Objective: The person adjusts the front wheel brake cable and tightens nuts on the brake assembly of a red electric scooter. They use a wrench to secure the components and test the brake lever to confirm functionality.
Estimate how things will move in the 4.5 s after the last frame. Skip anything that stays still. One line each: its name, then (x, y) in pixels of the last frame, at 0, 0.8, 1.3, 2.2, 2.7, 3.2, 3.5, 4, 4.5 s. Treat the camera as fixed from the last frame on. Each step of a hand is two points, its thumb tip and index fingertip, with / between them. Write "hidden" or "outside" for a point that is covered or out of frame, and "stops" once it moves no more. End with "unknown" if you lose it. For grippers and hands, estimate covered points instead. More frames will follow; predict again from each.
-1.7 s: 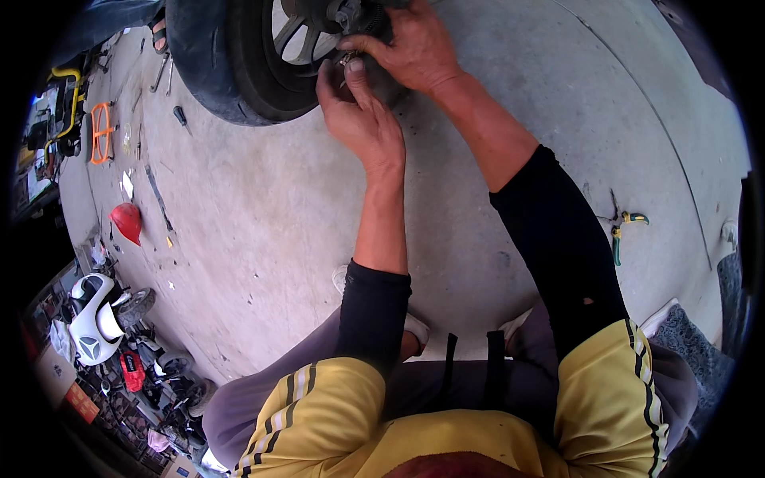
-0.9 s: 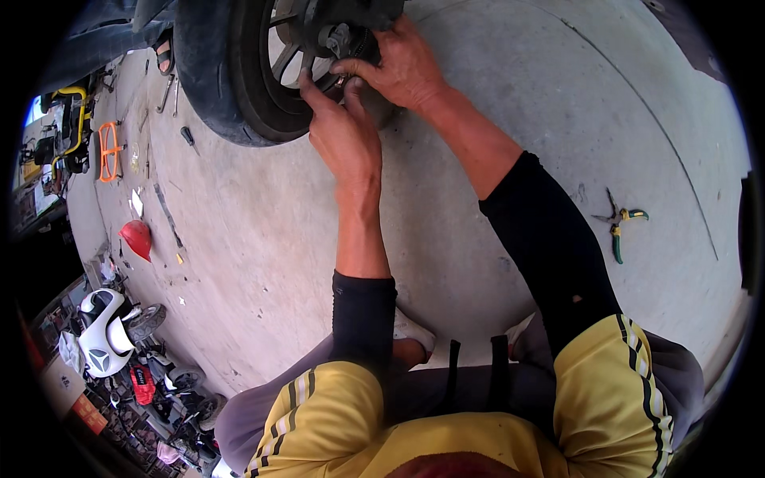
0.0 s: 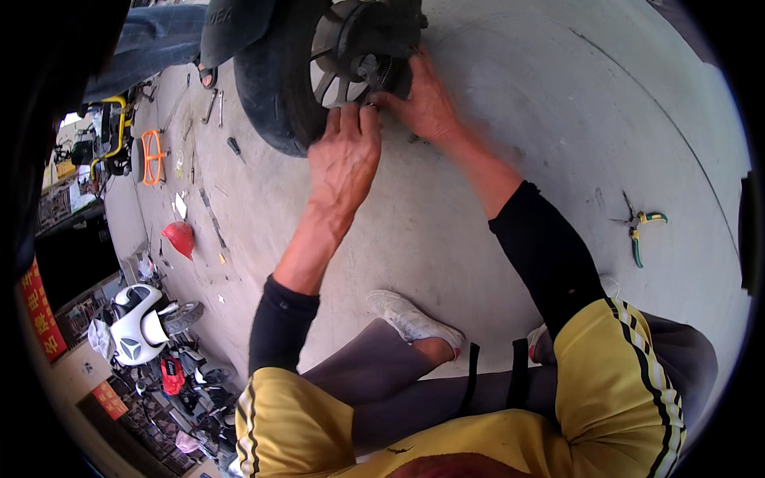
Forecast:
small metal brake cable adjusting nut: (368, 105) (357, 108) (351, 109) (346, 106) (348, 104) (346, 102) (344, 101) (348, 99) (354, 101)
left hand: (375, 128)/(366, 123) (381, 94)/(405, 56) (378, 75)/(384, 57) (371, 77)/(378, 64) (370, 81)/(383, 64) (371, 80)/(383, 64) (368, 83)/(381, 66) (363, 84)/(391, 71) (358, 84)/(376, 80)
right hand: (377, 90)/(405, 48) (379, 94)/(368, 89) (368, 96)/(351, 103) (365, 104)/(345, 107) (364, 98)/(345, 101) (367, 95)/(346, 97) (363, 94)/(342, 99) (365, 96)/(344, 99) (369, 101)/(346, 103)

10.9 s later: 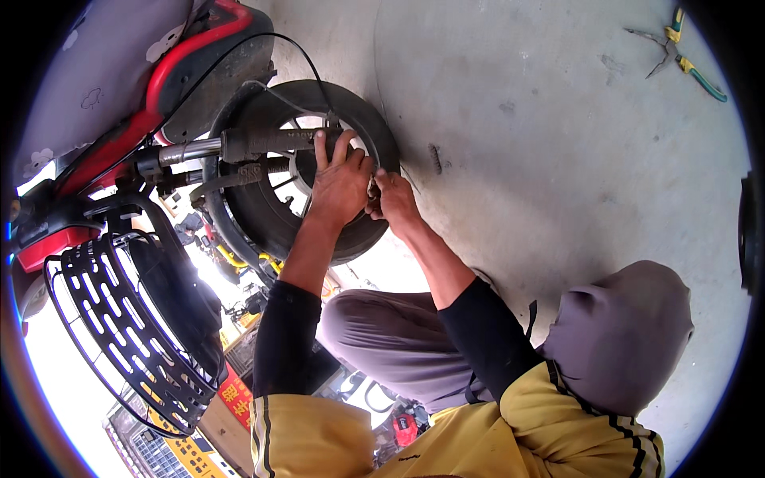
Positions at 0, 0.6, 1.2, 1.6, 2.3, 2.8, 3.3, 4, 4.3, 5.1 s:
red scooter's steering assembly with wheel and basket: (143, 171) (143, 171) (143, 171) (143, 171) (143, 171) (158, 186) (121, 242) (149, 96) (153, 84) (152, 166)
black brake lever: hidden hidden hidden hidden hidden hidden (53, 294) (41, 245) (36, 228) (48, 312)
left hand: (364, 178)/(366, 167) (359, 175)/(365, 164) (362, 174)/(366, 165) (361, 173)/(365, 165) (374, 181)/(373, 164) (243, 340)/(230, 335) (100, 309)/(99, 277) (43, 257)/(40, 213) (38, 235)/(38, 214) (191, 379)/(168, 347)
right hand: (382, 168)/(371, 187) (381, 169)/(372, 182) (383, 168)/(372, 182) (380, 165)/(368, 181) (412, 153)/(419, 162) outside/(116, 460) (175, 416)/(141, 394) (142, 424)/(128, 404) (143, 423)/(131, 401) (166, 394)/(148, 391)

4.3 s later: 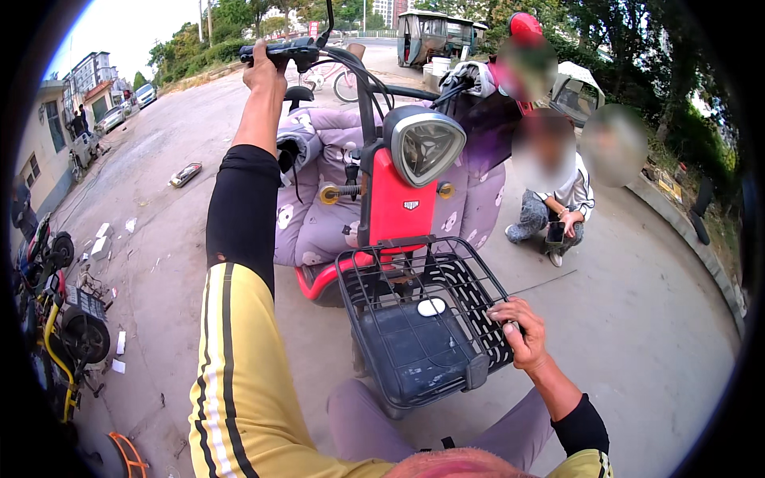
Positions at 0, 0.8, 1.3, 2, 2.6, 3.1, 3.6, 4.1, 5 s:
red scooter's steering assembly with wheel and basket: (404, 269) (379, 285) (367, 275) stops
black brake lever: (275, 51) (375, 121) (499, 236) hidden hidden hidden hidden hidden hidden
left hand: (258, 40)/(261, 48) (391, 403)/(358, 361) (402, 440)/(396, 427) (392, 395)/(399, 371) (379, 382)/(391, 356) (378, 384)/(381, 375) (376, 381)/(376, 376) (379, 382)/(380, 376) (384, 382)/(382, 377)
right hand: (507, 326)/(497, 319) (462, 355)/(467, 336) (440, 381)/(441, 360) (378, 386)/(377, 389) (378, 386)/(371, 393) stops

